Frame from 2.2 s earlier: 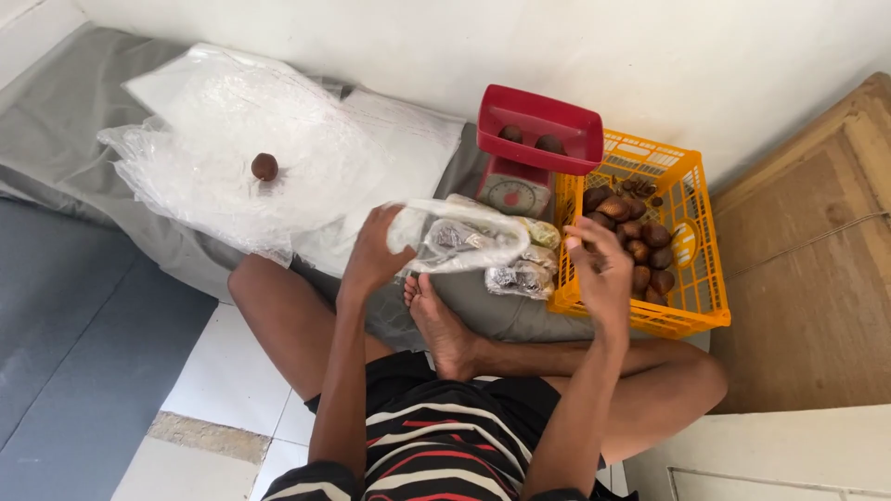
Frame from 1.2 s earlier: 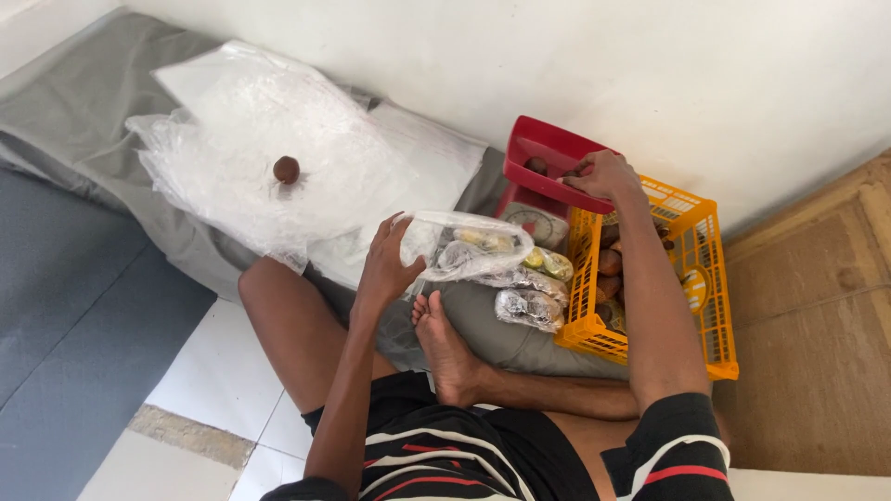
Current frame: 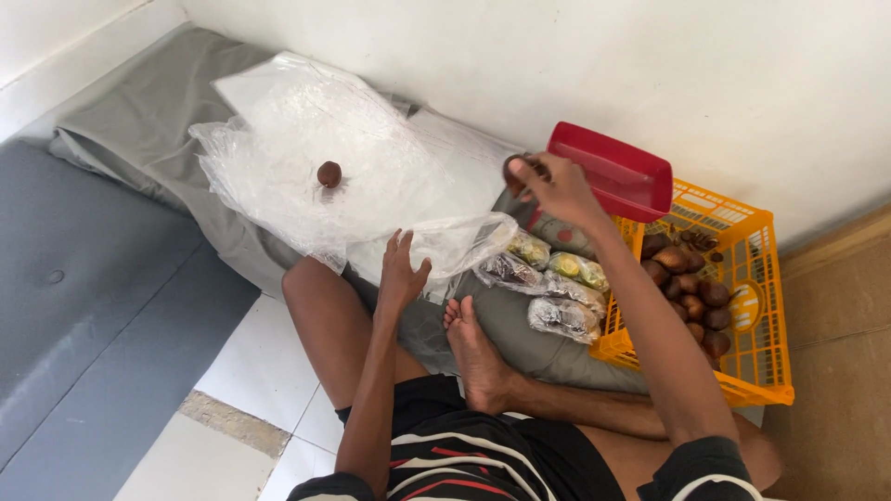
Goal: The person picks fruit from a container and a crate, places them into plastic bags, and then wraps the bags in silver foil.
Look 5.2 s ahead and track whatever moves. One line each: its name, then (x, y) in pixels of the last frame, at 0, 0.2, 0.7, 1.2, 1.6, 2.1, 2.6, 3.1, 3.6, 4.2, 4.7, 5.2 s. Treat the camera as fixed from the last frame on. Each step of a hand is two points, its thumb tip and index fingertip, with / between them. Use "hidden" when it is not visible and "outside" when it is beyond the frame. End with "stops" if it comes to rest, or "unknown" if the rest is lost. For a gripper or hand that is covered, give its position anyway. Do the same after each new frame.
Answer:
brown salak fruit: (518, 170) (489, 194) (440, 240) (436, 244) (434, 249) stops
brown salak fruit: (576, 169) (576, 169) (576, 169) (576, 169) (576, 169) (576, 169) (576, 169) (576, 169) (576, 175) (589, 167) (544, 133) (456, 241)
right hand: (511, 163)/(520, 170) (483, 193)/(492, 192) (432, 249)/(441, 234) (432, 255)/(438, 232) (436, 260)/(441, 244) (491, 198)/(494, 186) (600, 152)/(609, 149) (585, 154)/(600, 153) (565, 166)/(587, 165) (583, 157)/(604, 158) (528, 142)/(536, 114) (449, 248)/(454, 232)

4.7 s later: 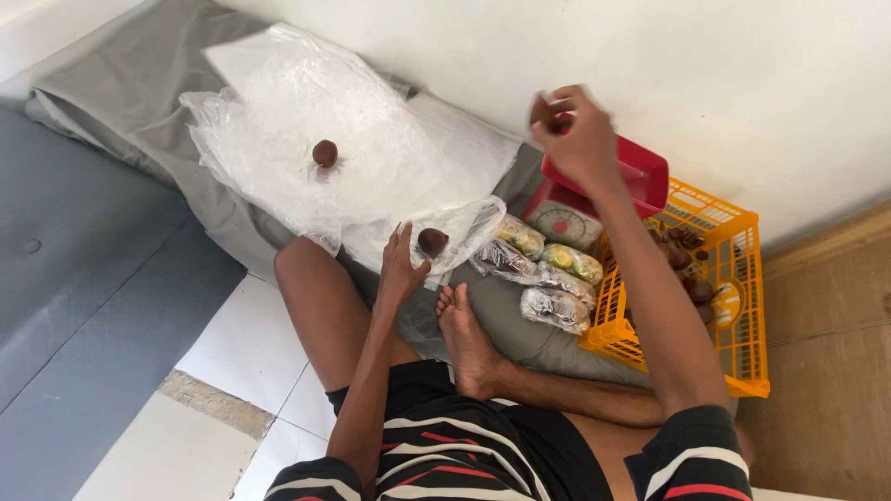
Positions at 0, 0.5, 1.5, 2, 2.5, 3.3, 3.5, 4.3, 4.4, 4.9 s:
clear plastic bag: (448, 237) (443, 244) (441, 240) (438, 239) (444, 239) (442, 246) (442, 248) stops
brown salak fruit: (555, 121) (458, 226) (457, 230) (460, 228) (460, 228) (454, 236) (456, 238) (453, 241) stops
left hand: (429, 260)/(410, 222) (428, 261)/(409, 220) (429, 259)/(412, 220) (416, 243)/(394, 227) (418, 241)/(398, 250) (420, 239)/(408, 232) (418, 242)/(403, 234) (418, 248)/(403, 242) (417, 251)/(403, 246) (415, 252)/(405, 249)
right hand: (536, 130)/(546, 102) (448, 234)/(453, 219) (461, 238)/(465, 220) (470, 211)/(477, 196) (483, 221)/(500, 208) (474, 227)/(473, 223) (473, 240)/(486, 226) (476, 252)/(487, 250) (470, 256)/(483, 253) (467, 250)/(480, 250)

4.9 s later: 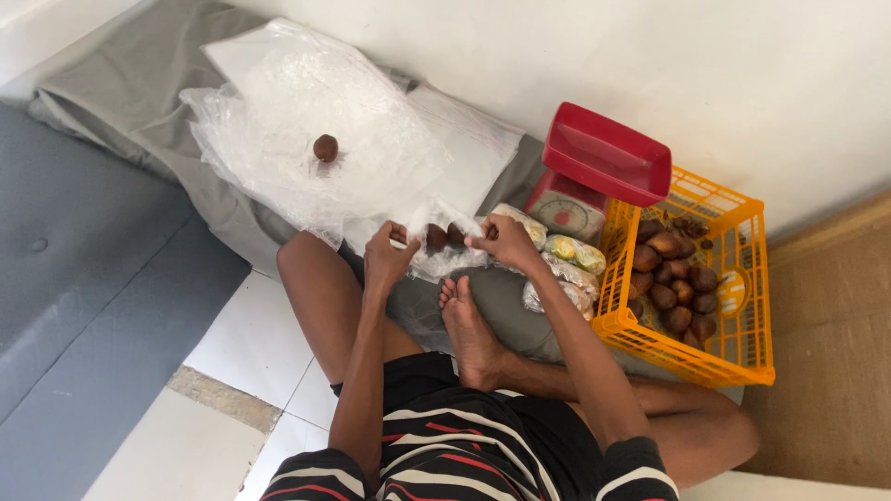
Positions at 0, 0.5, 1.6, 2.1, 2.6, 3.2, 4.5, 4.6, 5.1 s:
clear plastic bag: (440, 242) (463, 246) (488, 245) (500, 248) (503, 252) (500, 252) (507, 263) stops
brown salak fruit: (434, 238) (452, 249) (480, 252) (491, 258) (493, 258) (479, 262) (480, 274) (479, 273) hidden
brown salak fruit: (455, 235) (475, 248) (507, 253) (521, 258) (527, 264) hidden (508, 276) (506, 276) (500, 280)
left hand: (416, 242)/(406, 239) (437, 220)/(425, 218) (453, 221)/(439, 217) (458, 225)/(446, 219) (449, 229)/(441, 223) (426, 222)/(422, 221) (455, 228)/(451, 228) (455, 227)/(450, 228) (461, 234)/(446, 231)
right hand: (468, 239)/(482, 239) (490, 237)/(500, 234) (528, 238)/(535, 237) (548, 243)/(554, 244) (557, 250)/(568, 256) (582, 277)/(589, 267) (575, 252)/(557, 262) (566, 256)/(553, 257) (543, 266)/(551, 272)

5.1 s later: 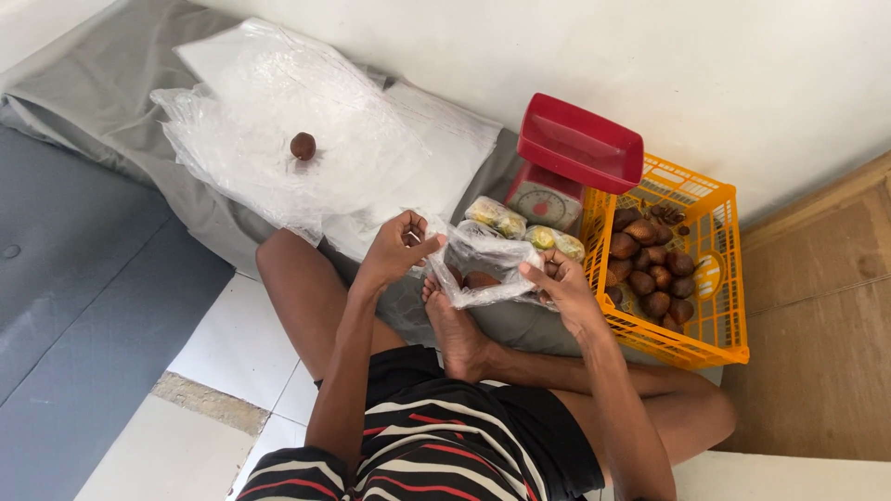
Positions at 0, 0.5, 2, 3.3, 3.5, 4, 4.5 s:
clear plastic bag: (482, 267) (474, 263) (413, 206) (418, 206) (420, 209) (416, 213) (422, 217)
brown salak fruit: hidden hidden (402, 231) (397, 190) (395, 191) stops
brown salak fruit: (482, 281) (476, 276) (431, 233) (423, 183) (422, 184) (421, 185) (419, 191)
left hand: (441, 237)/(427, 234) (422, 237)/(413, 234) (356, 162)/(350, 160) (397, 241)/(383, 239) (386, 242)/(376, 241) (356, 236)/(351, 235) (351, 219)/(355, 208)
right hand: (523, 266)/(532, 271) (533, 265)/(547, 270) (486, 188)/(494, 192) (452, 216)/(468, 216) (463, 213)/(476, 214) (491, 216)/(496, 213) (496, 206)/(492, 195)

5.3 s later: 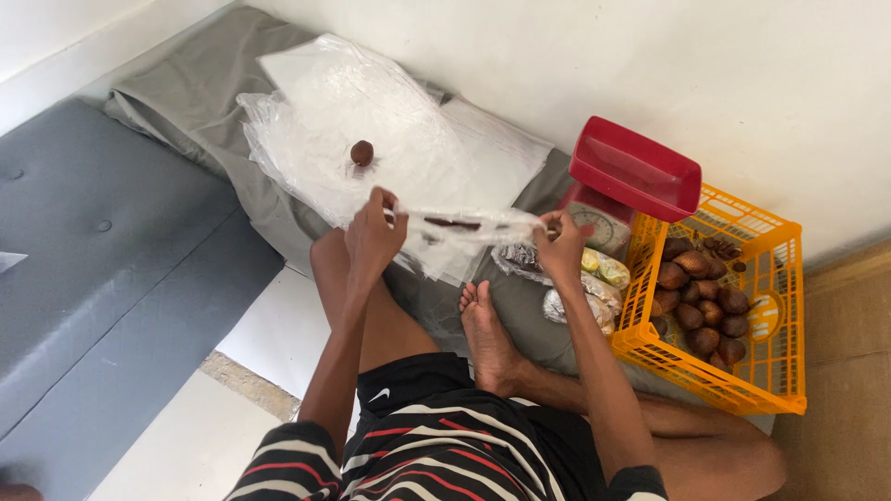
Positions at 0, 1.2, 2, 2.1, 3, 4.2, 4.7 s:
clear plastic bag: (457, 237) (463, 246) (470, 255) (468, 257) (467, 246) (468, 248) (470, 264)
brown salak fruit: (437, 225) (446, 232) (458, 304) (453, 309) (448, 215) (447, 223) (453, 330)
brown salak fruit: (465, 227) (469, 235) (491, 300) (488, 305) (478, 215) (477, 224) (484, 327)
left hand: (399, 207)/(396, 207) (427, 245)/(413, 243) (389, 198)/(387, 189) (388, 188)/(393, 177) (426, 251)/(405, 251) (394, 247)/(390, 241) (395, 204)/(390, 198)
right hand: (537, 229)/(541, 223) (511, 252)/(522, 255) (587, 230)/(592, 215) (584, 224)/(587, 210) (520, 253)/(526, 251) (558, 261)/(566, 258) (579, 230)/(579, 215)

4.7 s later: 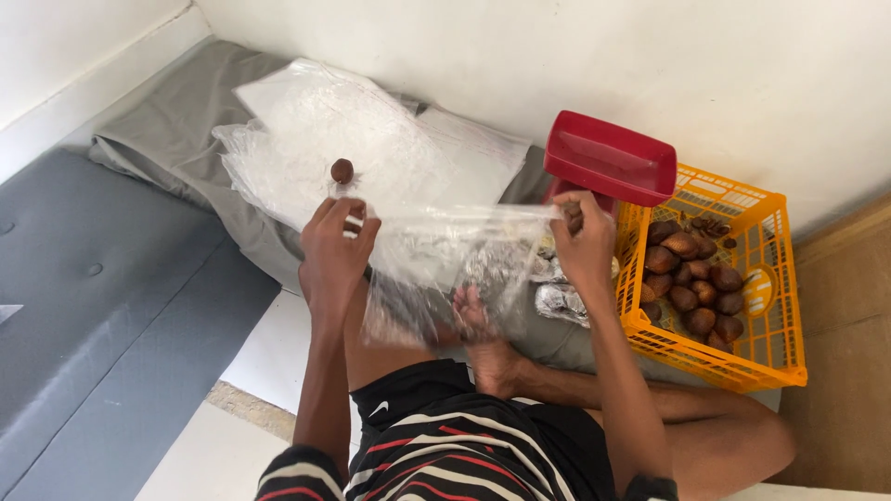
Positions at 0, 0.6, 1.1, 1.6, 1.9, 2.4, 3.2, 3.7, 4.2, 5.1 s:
clear plastic bag: (452, 267) (447, 241) (448, 246) (449, 249) (448, 260) (438, 214) (447, 257) (444, 253) (443, 250) (450, 254)
brown salak fruit: (443, 334) (424, 223) (425, 225) (422, 229) (425, 294) (412, 268) (422, 217) (415, 218) (410, 218) (416, 232)
brown salak fruit: (473, 328) (453, 221) (454, 223) (452, 225) (457, 289) (443, 272) (452, 212) (443, 213) (438, 213) (446, 228)
left hand: (371, 216)/(365, 211) (393, 241)/(376, 243) (405, 247)/(397, 239) (378, 255)/(373, 253) (353, 227)/(355, 216) (369, 148)/(366, 156) (394, 297)/(386, 272) (397, 301)/(388, 282) (368, 267)/(365, 261) (372, 259)/(376, 255)
right hand: (559, 222)/(557, 206) (531, 227)/(536, 221) (506, 244)/(507, 235) (540, 249)/(545, 245) (571, 229)/(574, 215) (568, 186)/(561, 179) (513, 285)/(515, 284) (522, 270)/(526, 270) (545, 264)/(551, 264) (554, 260)/(543, 238)

